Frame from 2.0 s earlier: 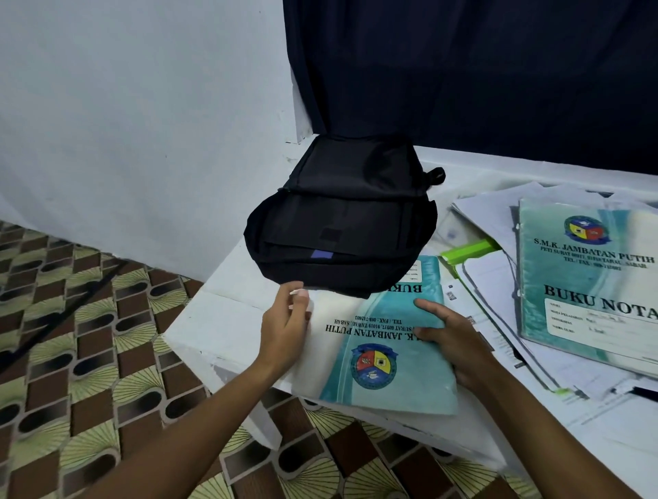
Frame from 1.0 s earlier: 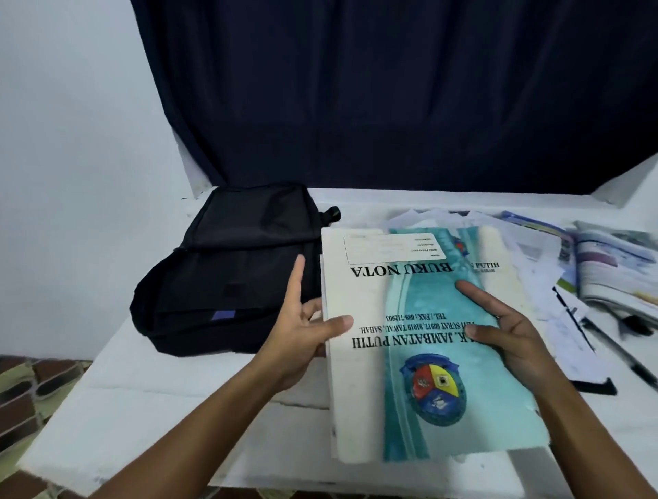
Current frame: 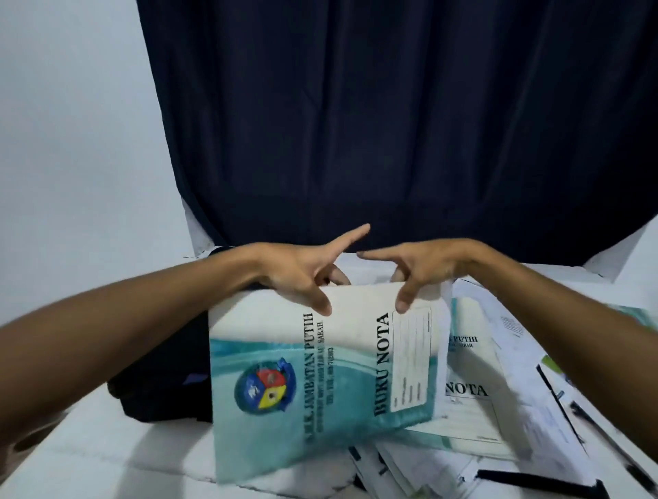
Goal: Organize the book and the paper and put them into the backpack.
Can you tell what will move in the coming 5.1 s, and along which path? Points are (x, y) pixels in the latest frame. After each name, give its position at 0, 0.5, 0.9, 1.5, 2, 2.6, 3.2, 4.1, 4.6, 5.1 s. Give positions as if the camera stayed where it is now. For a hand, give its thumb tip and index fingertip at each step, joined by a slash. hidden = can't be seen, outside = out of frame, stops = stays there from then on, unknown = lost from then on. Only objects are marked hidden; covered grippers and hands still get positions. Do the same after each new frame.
teal and white BUKU NOTA notebook: (324, 370) (381, 292) (419, 325) (414, 380) (400, 379) (388, 392) (364, 422) (307, 352) stops
left hand: (329, 313)/(368, 230) (338, 257)/(298, 232) (400, 335)/(372, 279) (411, 368)/(385, 320) (404, 365)/(369, 321) (367, 392)/(357, 337) (335, 432)/(327, 359) (581, 384)/(580, 349) outside (649, 320)/(629, 302)
right hand: (400, 313)/(356, 255) (439, 269)/(429, 235) (486, 338)/(487, 301) (491, 384)/(504, 363) (490, 394)/(504, 366) (452, 391)/(451, 355) (405, 413)/(410, 373) outside outside outside

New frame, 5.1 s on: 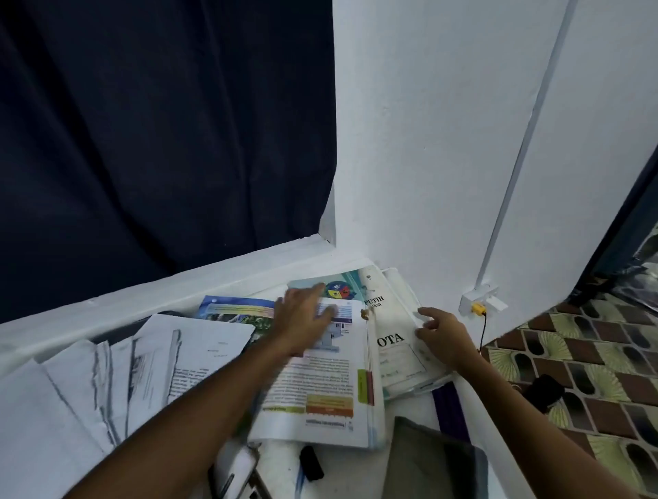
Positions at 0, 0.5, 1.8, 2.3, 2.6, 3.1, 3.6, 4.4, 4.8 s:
teal and white BUKU NOTA notebook: (389, 334) (388, 334) (489, 299) (449, 300) (252, 353) outside outside hidden hidden
left hand: (337, 303)/(326, 282) (314, 288)/(312, 274) (446, 247)/(459, 213) (397, 306)/(405, 231) (181, 372)/(194, 277) outside outside (336, 292)/(319, 279) (347, 296)/(341, 272)
right hand: (418, 329)/(418, 309) (407, 316)/(406, 291) (532, 303)/(541, 273) (501, 300)/(504, 257) (309, 338)/(300, 284) outside outside (418, 310)/(420, 288) (417, 309)/(413, 279)

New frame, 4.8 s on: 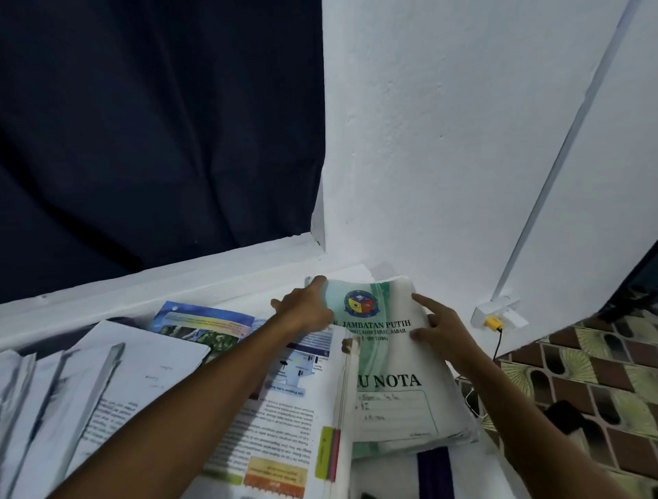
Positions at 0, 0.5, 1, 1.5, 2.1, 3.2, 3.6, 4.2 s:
teal and white BUKU NOTA notebook: (389, 370) (432, 327) (438, 237) outside hidden hidden hidden hidden
left hand: (329, 314)/(326, 284) (378, 283)/(389, 246) (359, 173)/(374, 106) outside outside unknown
right hand: (413, 337)/(413, 298) (484, 301)/(481, 270) (541, 195)/(552, 136) (44, 298)/(53, 224) outside outside unknown

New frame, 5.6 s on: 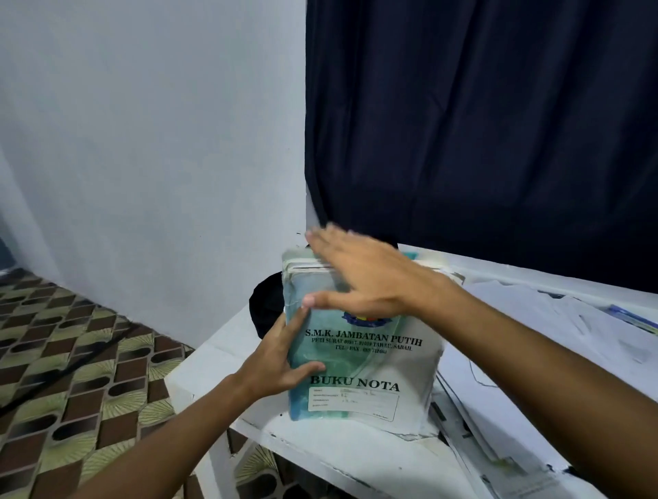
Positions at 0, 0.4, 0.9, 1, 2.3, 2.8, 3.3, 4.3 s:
teal and white BUKU NOTA notebook: (360, 355) (362, 358) (362, 350) (365, 347) (390, 306) (414, 265) (442, 261) (401, 353)
left hand: (326, 357)/(308, 290) (327, 355)/(306, 290) (326, 353)/(305, 288) (325, 354)/(306, 290) (322, 289)/(272, 241) (356, 296)/(317, 268) (396, 321)/(356, 269) (320, 409)/(305, 326)
right hand: (302, 301)/(307, 225) (309, 303)/(301, 225) (426, 382)/(417, 350) (410, 360)/(401, 330) (421, 317)/(433, 277) (435, 289)/(465, 260) (459, 283)/(491, 242) (503, 329)/(454, 288)

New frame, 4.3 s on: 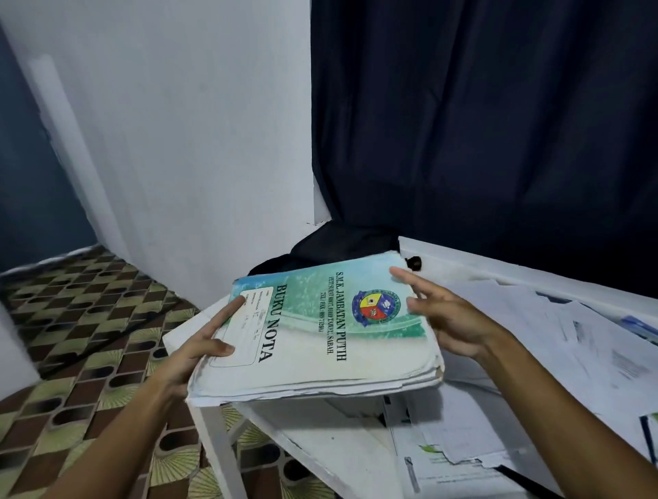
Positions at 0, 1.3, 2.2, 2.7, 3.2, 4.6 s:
teal and white BUKU NOTA notebook: (319, 327) (335, 310) (315, 287) (331, 265) (339, 264) (331, 273)
black backpack: (329, 247) (329, 247) (310, 281) (313, 287) (316, 285) (345, 251)
stack of loose lined papers: (550, 345) (550, 345) (550, 345) (550, 345) (550, 345) (504, 354)
left hand: (231, 363)/(251, 299) (307, 278)/(329, 268) (318, 237)/(339, 233) (317, 228)/(340, 226) (318, 236)/(340, 227) (455, 304)/(436, 283)
right hand: (405, 312)/(387, 274) (343, 326)/(365, 312) (303, 296)/(331, 304) (308, 267)/(337, 275) (316, 264)/(345, 273) (621, 354)/(619, 356)

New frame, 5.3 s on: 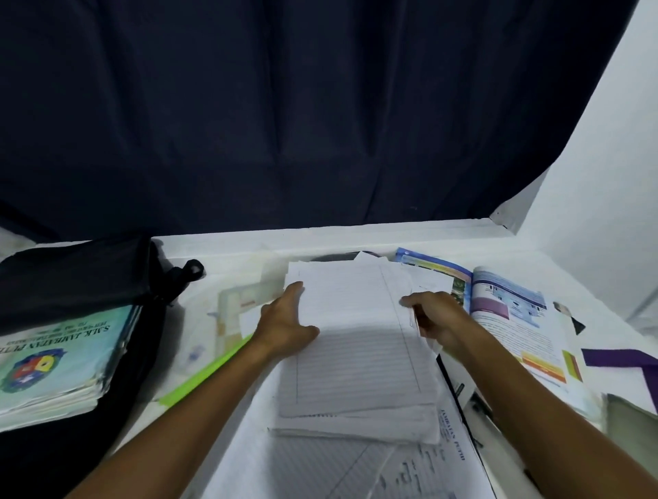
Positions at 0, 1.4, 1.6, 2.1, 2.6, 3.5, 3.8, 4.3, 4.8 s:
stack of loose lined papers: (355, 345) (329, 196) (312, 204) (293, 303) (286, 326) (352, 211) (375, 247) (388, 238) (375, 314)
left hand: (316, 326)/(300, 282) (269, 215)/(267, 181) (250, 217)/(245, 183) (227, 311)/(241, 268) (244, 357)/(248, 300) (306, 238)/(298, 215) (338, 264)/(330, 245) (353, 238)/(344, 212) (356, 295)/(339, 275)
right hand: (402, 307)/(405, 309) (399, 213)/(417, 158) (368, 232)/(398, 180) (337, 342)/(352, 312) (328, 346)/(336, 317) (392, 230)/(411, 215) (409, 262)/(430, 245) (422, 239)/(430, 224) (410, 299)/(420, 307)

